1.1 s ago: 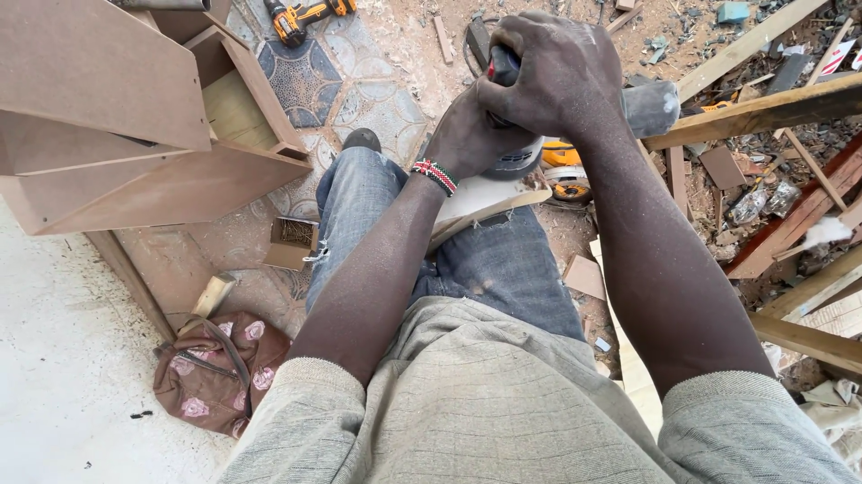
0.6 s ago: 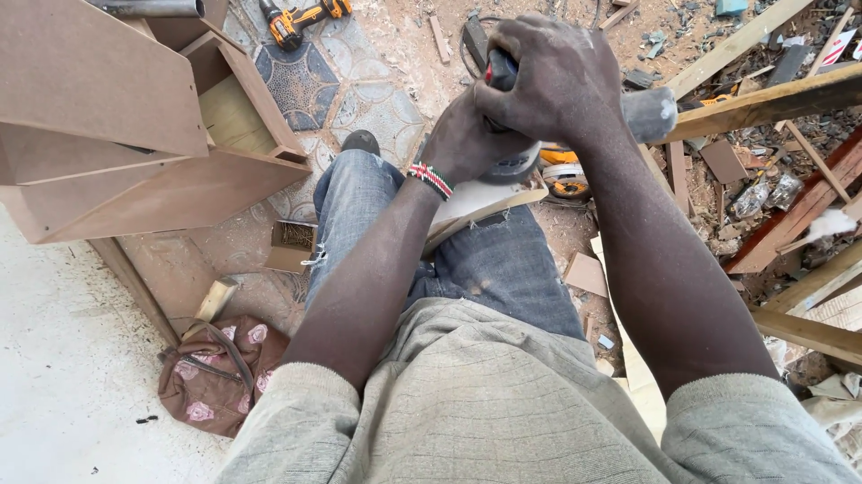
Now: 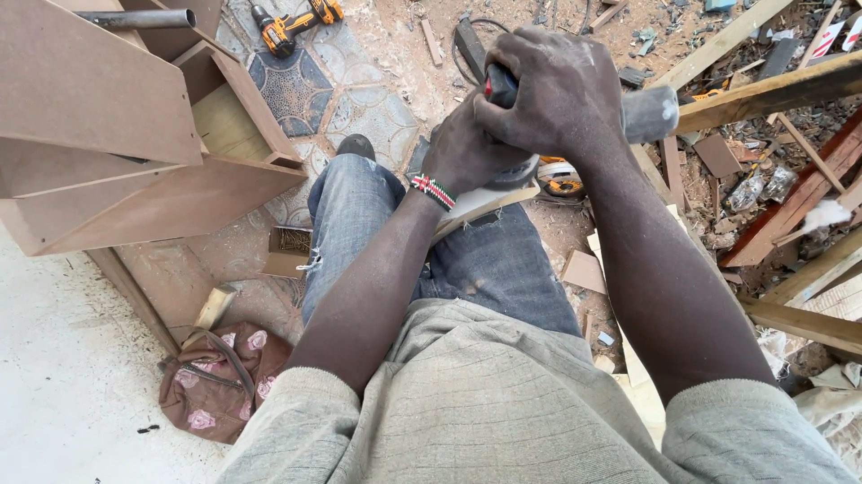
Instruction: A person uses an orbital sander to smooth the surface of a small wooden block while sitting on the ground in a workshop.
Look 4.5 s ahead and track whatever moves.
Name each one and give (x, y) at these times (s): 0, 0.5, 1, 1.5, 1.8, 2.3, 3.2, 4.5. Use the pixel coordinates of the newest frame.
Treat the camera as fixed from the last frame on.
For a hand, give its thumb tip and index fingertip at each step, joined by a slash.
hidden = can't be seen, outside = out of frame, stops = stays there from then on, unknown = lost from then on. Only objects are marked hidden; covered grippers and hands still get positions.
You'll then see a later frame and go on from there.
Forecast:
dark blue orbital sander with grey dust bag: (515, 130) (515, 125) (517, 126) (509, 128) (499, 158) (535, 119) (537, 124) (550, 119)
left hand: (533, 151)/(513, 101) (532, 149)/(513, 95) (532, 146)/(517, 83) (525, 148)/(503, 100) (524, 149)/(506, 103) (552, 137)/(533, 86) (553, 137)/(533, 90) (560, 138)/(545, 90)
right hand: (484, 95)/(499, 65) (485, 89)/(500, 51) (486, 91)/(500, 52) (478, 92)/(492, 65) (460, 122)/(476, 79) (512, 80)/(524, 46) (517, 88)/(529, 57) (533, 98)/(540, 67)

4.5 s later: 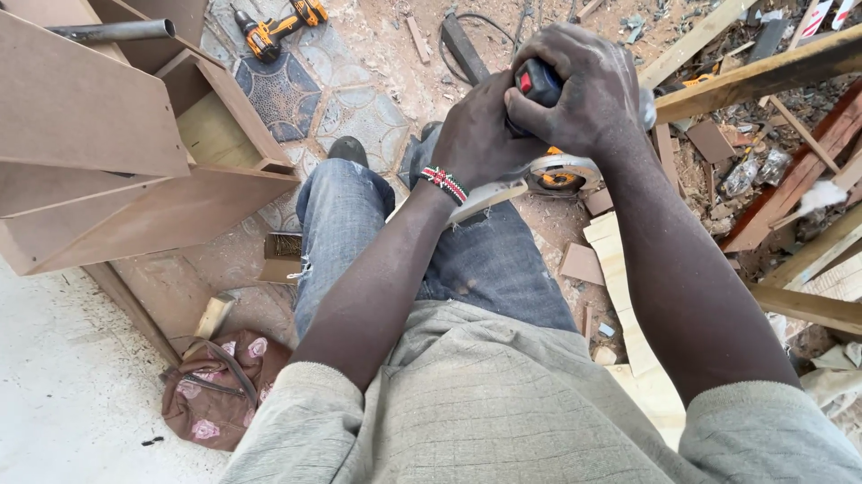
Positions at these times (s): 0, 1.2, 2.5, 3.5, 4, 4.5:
dark blue orbital sander with grey dust bag: (535, 121) (533, 120) (508, 144) (535, 107) (542, 122) (637, 224)
small pale wooden block: (471, 202) (471, 202) (471, 202) (471, 202) (471, 202) (504, 176)
left hand: (547, 139)/(529, 91) (551, 143)/(531, 90) (527, 160)/(507, 97) (554, 125)/(534, 81) (559, 144)/(535, 99) (492, 203)/(460, 158)
right hand: (517, 100)/(522, 68) (514, 100)/(518, 70) (479, 110)/(490, 77) (520, 72)/(529, 51) (535, 81)/(551, 59) (637, 201)/(662, 200)

